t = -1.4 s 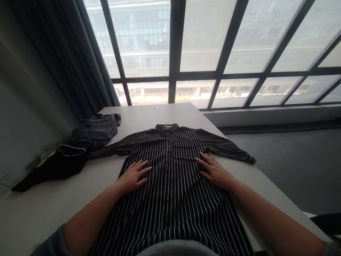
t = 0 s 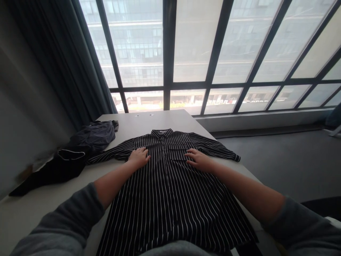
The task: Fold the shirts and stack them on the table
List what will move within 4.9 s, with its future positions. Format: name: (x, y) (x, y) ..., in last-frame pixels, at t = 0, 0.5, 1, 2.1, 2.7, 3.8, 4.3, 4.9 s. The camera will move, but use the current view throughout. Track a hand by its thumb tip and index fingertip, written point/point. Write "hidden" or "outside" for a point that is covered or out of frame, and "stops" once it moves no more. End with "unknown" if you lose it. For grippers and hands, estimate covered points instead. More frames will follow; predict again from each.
black shirt with white stripes: (167, 178) (167, 178) (167, 178) (167, 178) (167, 178) (167, 178) (167, 178) (169, 171)
left hand: (150, 155)/(148, 151) (148, 140)/(144, 138) (149, 137)/(146, 135) (112, 156)/(109, 153) (137, 187)/(142, 175) unknown
right hand: (186, 162)/(184, 155) (181, 141)/(182, 137) (180, 139)/(182, 135) (183, 139)/(183, 136) (189, 170)/(183, 164) (204, 208)/(196, 190) (205, 204)/(198, 188) (206, 204)/(199, 188)

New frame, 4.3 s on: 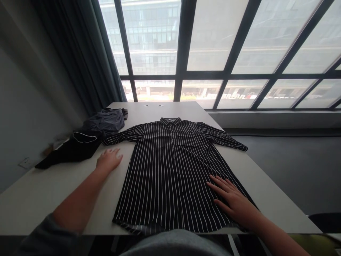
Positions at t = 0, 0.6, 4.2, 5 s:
left hand: (122, 155)/(119, 150) (108, 136)/(102, 130) unknown
right hand: (212, 199)/(206, 183) (212, 199)/(206, 183) (243, 138)/(245, 134) (240, 124)/(240, 120)

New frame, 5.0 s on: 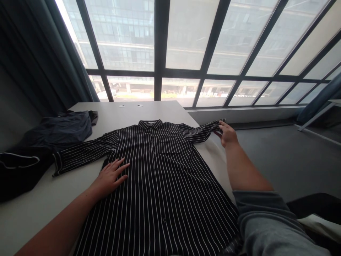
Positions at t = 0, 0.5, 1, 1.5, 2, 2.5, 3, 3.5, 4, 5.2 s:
left hand: (126, 175)/(129, 164) (126, 175)/(129, 164) (127, 175)/(129, 164) (126, 175)/(129, 164) (126, 175)/(129, 164) (127, 176)/(130, 164) (127, 176)/(130, 164) (127, 175)/(130, 164) (127, 175)/(130, 164) (75, 162)/(68, 162)
right hand: (218, 125)/(218, 121) (164, 144)/(159, 133) (158, 152)/(156, 141) (191, 142)/(191, 137) (192, 134)/(189, 132) (173, 131)/(178, 127) (157, 137)/(161, 131) (165, 132)/(170, 127) (175, 137)/(179, 132) unknown

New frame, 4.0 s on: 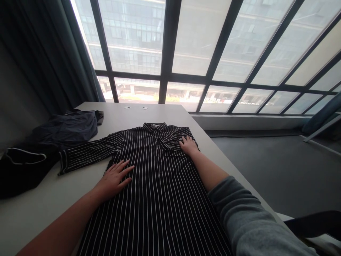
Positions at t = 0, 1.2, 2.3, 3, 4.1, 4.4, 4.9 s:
left hand: (130, 178)/(133, 167) (80, 161)/(73, 160) (128, 132)/(128, 127) (126, 156)/(125, 148) (132, 138)/(127, 134) (131, 135)/(126, 132) (141, 133)/(138, 129)

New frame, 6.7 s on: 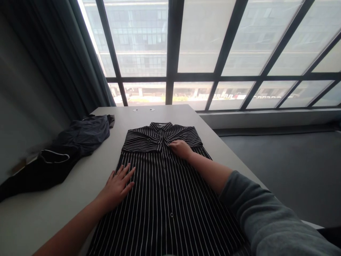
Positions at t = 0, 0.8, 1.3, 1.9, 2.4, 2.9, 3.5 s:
left hand: (131, 181)/(134, 168) (117, 228)/(122, 205) (111, 237)/(117, 211) (105, 239)/(110, 213) (90, 243)/(91, 237) (93, 238)/(93, 230) (96, 239)/(92, 239)
right hand: (172, 148)/(168, 148) (188, 190)/(181, 173) (209, 213)/(200, 192) (208, 213)/(200, 192) (207, 196)/(201, 185) (231, 197)/(231, 193) (231, 213)/(237, 216)

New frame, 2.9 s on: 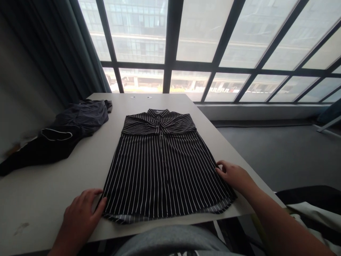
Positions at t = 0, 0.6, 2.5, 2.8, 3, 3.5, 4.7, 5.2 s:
black shirt with white stripes: (161, 153) (161, 153) (169, 155) (170, 154) (170, 153) (171, 152) stops
left hand: (102, 197)/(101, 194) (105, 198)/(101, 200) (123, 192)/(127, 191) (153, 198)/(155, 196) (160, 209)/(161, 198) (142, 212)/(144, 209) (127, 223)/(131, 226) (122, 217)/(127, 217)
right hand: (217, 168)/(217, 167) (216, 179)/(220, 181) (140, 113)/(144, 113) (153, 120)/(156, 120) (155, 126)/(157, 125) (148, 137)/(147, 130) (167, 203)/(163, 203) (172, 203)/(159, 200)

